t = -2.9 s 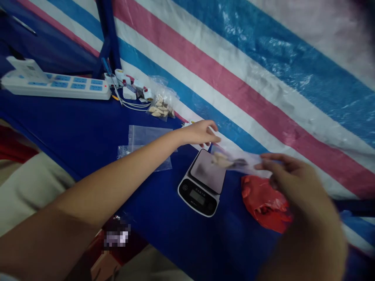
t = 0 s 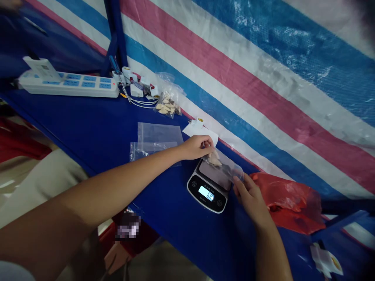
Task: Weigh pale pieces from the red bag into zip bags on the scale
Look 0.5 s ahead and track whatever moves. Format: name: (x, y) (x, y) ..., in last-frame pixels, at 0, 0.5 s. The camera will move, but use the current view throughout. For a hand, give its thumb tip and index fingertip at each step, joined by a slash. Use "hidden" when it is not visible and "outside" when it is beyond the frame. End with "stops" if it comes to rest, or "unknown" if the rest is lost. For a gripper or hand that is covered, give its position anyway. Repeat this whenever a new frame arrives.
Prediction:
left hand: (214, 149)/(212, 150) (209, 137)/(203, 141)
right hand: (233, 177)/(230, 171) (255, 176)/(247, 180)

